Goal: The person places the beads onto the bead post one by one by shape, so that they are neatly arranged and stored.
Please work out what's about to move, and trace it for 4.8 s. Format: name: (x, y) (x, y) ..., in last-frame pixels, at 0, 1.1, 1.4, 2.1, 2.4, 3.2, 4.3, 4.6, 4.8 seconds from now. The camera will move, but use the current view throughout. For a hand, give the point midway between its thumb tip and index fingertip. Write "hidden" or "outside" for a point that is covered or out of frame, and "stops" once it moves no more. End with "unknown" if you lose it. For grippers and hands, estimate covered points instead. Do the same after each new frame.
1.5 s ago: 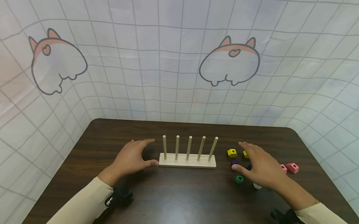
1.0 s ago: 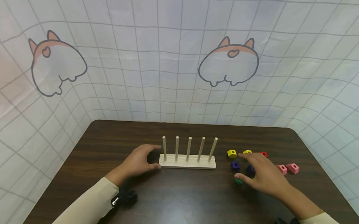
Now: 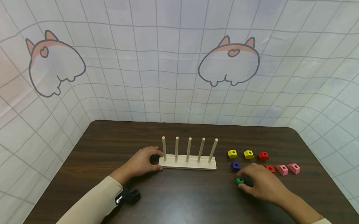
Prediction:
green round bead: (240, 182) (233, 165) (230, 156) (228, 144) (226, 142) (219, 134) (203, 133) (199, 134) (196, 134)
right hand: (235, 180) (230, 165) (227, 156) (225, 144) (224, 142) (217, 134) (201, 134) (197, 134) (194, 134)

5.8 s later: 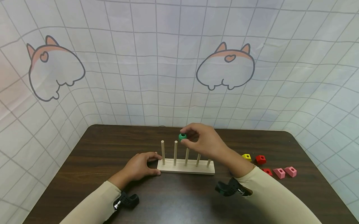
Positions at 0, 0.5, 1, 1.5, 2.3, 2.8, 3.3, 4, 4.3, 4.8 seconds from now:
green round bead: (183, 137) (176, 137) (170, 136) (165, 136) (162, 139) (162, 143) (162, 145) (163, 155) (163, 159) (163, 161)
right hand: (180, 137) (175, 137) (169, 136) (164, 136) (161, 138) (161, 142) (164, 140) (164, 152) (164, 156) (164, 156)

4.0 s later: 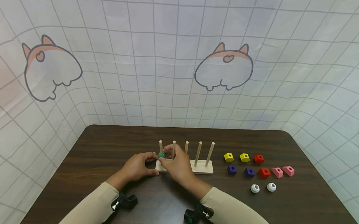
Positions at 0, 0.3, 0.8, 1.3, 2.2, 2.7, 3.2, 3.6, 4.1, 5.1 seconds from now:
white round bead: (255, 189) (255, 189) (255, 189) (255, 189) (255, 189) (255, 189) (255, 189) (255, 189) (255, 188) (239, 183)
right hand: (162, 152) (163, 156) (163, 157) (167, 157) (200, 169) (226, 169) (237, 175) (241, 179) (246, 185) (234, 181)

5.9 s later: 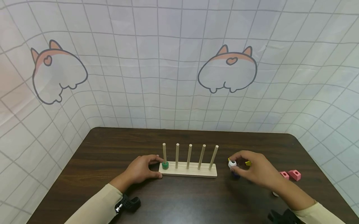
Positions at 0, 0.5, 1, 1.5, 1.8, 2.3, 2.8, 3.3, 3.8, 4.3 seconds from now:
white round bead: (232, 164) (229, 152) (224, 145) (215, 141) (210, 141) (203, 141) (197, 141) (188, 141) (182, 140) (173, 140)
right hand: (228, 163) (226, 152) (221, 144) (212, 141) (207, 140) (200, 141) (194, 140) (186, 141) (179, 140) (171, 139)

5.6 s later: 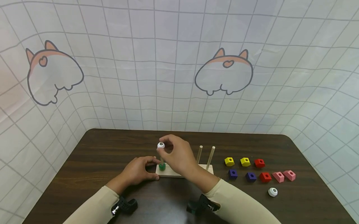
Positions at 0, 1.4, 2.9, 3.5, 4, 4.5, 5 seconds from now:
white round bead: (161, 146) (162, 159) (162, 163) stops
right hand: (159, 144) (163, 152) (178, 164) (211, 170) (236, 172) (256, 176) (264, 185)

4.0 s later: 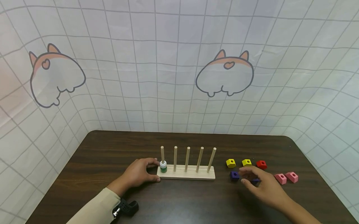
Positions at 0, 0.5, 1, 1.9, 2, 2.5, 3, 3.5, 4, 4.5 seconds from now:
white round bead: (275, 193) (275, 193) (275, 193) (268, 191) (266, 191) (254, 187) (245, 179) (236, 165) (232, 155) (225, 150)
right hand: (237, 174) (258, 178) (266, 187) (262, 189) (260, 188) (249, 185) (241, 178) (233, 165) (228, 155) (222, 149)

